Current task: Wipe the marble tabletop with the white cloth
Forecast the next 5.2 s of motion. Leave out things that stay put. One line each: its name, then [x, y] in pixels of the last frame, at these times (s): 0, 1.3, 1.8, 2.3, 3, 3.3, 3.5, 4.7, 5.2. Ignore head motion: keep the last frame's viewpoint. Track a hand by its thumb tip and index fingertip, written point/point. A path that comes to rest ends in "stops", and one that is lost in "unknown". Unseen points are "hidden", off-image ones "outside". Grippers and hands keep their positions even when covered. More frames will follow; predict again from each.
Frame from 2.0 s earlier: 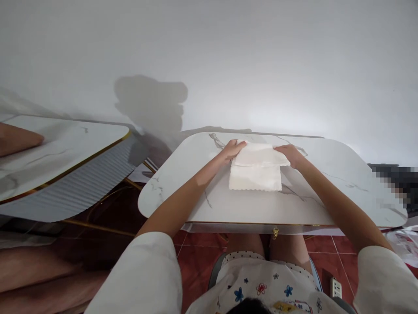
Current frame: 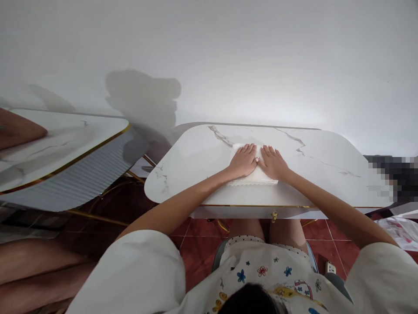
white cloth: [257, 165] [192, 133] [214, 131] [191, 167] [228, 151] [220, 135] [223, 130] [223, 189] [249, 159]
left hand: [256, 158]/[256, 147] [191, 127]/[195, 124] [212, 126]/[217, 122] [190, 159]/[197, 149] [225, 143]/[229, 137] [219, 127]/[221, 124] [223, 124]/[225, 121] [224, 180]/[226, 167] [250, 152]/[251, 144]
right hand: [257, 159]/[261, 148] [192, 128]/[196, 122] [213, 128]/[218, 122] [191, 162]/[197, 150] [228, 148]/[230, 138] [221, 131]/[223, 124] [225, 127]/[226, 121] [227, 187]/[227, 170] [252, 156]/[250, 146]

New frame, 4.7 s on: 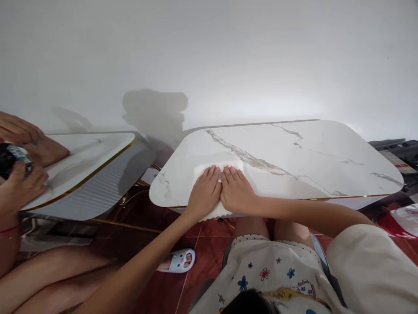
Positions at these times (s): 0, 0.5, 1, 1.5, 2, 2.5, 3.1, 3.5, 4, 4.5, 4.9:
white cloth: [219, 189] [245, 158] [237, 134] [258, 132] [251, 175] [275, 169] [257, 132] [273, 128] [273, 156] [293, 182] [288, 146]
left hand: [219, 181]/[221, 168] [244, 151]/[245, 143] [235, 127]/[237, 124] [254, 127]/[256, 123] [251, 168]/[250, 155] [276, 162]/[273, 149] [257, 126]/[257, 121] [273, 123]/[274, 119] [271, 150]/[273, 140] [295, 174]/[291, 157] [290, 137]/[288, 133]
right hand: [222, 188]/[221, 170] [246, 155]/[244, 144] [239, 128]/[238, 123] [257, 129]/[258, 123] [254, 170]/[251, 157] [280, 163]/[274, 151] [260, 127]/[258, 121] [276, 124]/[274, 118] [276, 152]/[274, 141] [299, 175]/[290, 160] [292, 141]/[286, 133]

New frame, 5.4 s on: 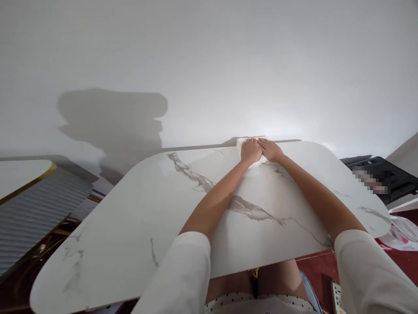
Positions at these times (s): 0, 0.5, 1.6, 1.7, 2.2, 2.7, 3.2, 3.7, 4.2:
white cloth: [256, 152] [279, 162] [302, 181] [296, 173] [286, 151] [310, 170] [346, 209] [339, 174] [305, 150]
left hand: [258, 146]/[258, 142] [279, 158]/[278, 150] [305, 175]/[298, 162] [298, 168]/[293, 156] [290, 147]/[286, 139] [316, 167]/[309, 156] [356, 206]/[344, 187] [347, 171]/[340, 160] [310, 147]/[309, 140]
right hand: [259, 146]/[255, 140] [281, 160]/[278, 151] [309, 175]/[299, 164] [302, 168]/[294, 158] [291, 147]/[286, 141] [317, 167]/[309, 157] [356, 207]/[343, 188] [347, 171]/[338, 161] [312, 147]/[307, 142]

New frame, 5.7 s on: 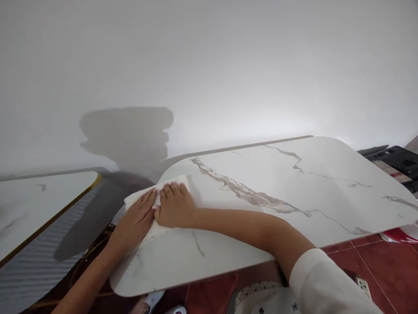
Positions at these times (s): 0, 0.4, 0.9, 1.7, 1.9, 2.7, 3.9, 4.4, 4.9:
white cloth: [157, 210] [173, 253] [199, 183] [225, 162] [226, 176] [247, 204] [256, 170] [254, 228] [284, 190]
left hand: [152, 209]/[158, 189] [170, 243]/[174, 216] [196, 179]/[202, 167] [222, 160]/[225, 151] [223, 172]/[227, 161] [246, 198]/[245, 181] [253, 168]/[254, 157] [253, 222]/[250, 201] [283, 186]/[279, 172]
right hand: [153, 207]/[161, 190] [173, 247]/[178, 218] [199, 180]/[201, 168] [225, 160]/[227, 151] [225, 174]/[228, 161] [251, 200]/[246, 183] [257, 169]/[257, 157] [260, 224]/[253, 203] [287, 187]/[280, 173]

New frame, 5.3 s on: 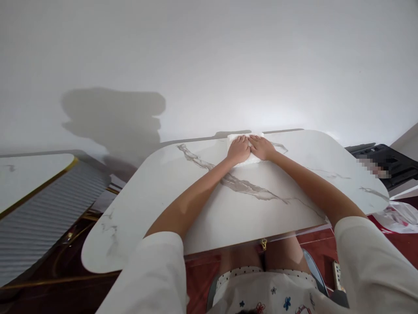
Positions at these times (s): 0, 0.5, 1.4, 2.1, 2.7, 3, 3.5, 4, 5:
white cloth: [247, 149] [261, 140] [287, 201] [283, 152] [288, 139] [299, 151] [329, 188] [327, 159] [332, 145]
left hand: [248, 146]/[248, 138] [262, 137]/[262, 130] [292, 198]/[287, 177] [285, 150]/[281, 140] [290, 136]/[288, 128] [303, 149]/[301, 139] [336, 186]/[329, 168] [333, 157]/[327, 145] [339, 141]/[332, 131]
right hand: [251, 147]/[248, 138] [265, 138]/[263, 130] [294, 201]/[287, 181] [287, 150]/[282, 141] [292, 136]/[288, 130] [304, 150]/[301, 141] [338, 187]/[328, 171] [334, 157]/[326, 147] [339, 142]/[330, 134]

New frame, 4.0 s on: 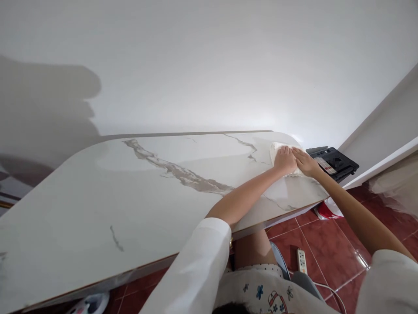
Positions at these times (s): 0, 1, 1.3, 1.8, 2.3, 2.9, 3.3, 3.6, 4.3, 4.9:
white cloth: [289, 160] [294, 148] [310, 165] [287, 195] [106, 252] [70, 187] [113, 151] [140, 146] [80, 238] [157, 181]
left hand: [294, 158]/[290, 148] [299, 145]/[294, 136] [317, 163]/[311, 152] [293, 194]/[288, 176] [100, 247]/[127, 213] [63, 175]/[85, 163] [106, 143]/[119, 135] [134, 139]/[145, 132] [73, 228]/[97, 200] [153, 173]/[160, 160]
right hand: [295, 158]/[289, 149] [299, 146]/[293, 139] [318, 165]/[310, 155] [292, 197]/[287, 176] [91, 266]/[114, 219] [53, 186]/[80, 162] [103, 147]/[117, 135] [133, 143]/[144, 133] [69, 239]/[92, 202] [155, 180]/[158, 163]

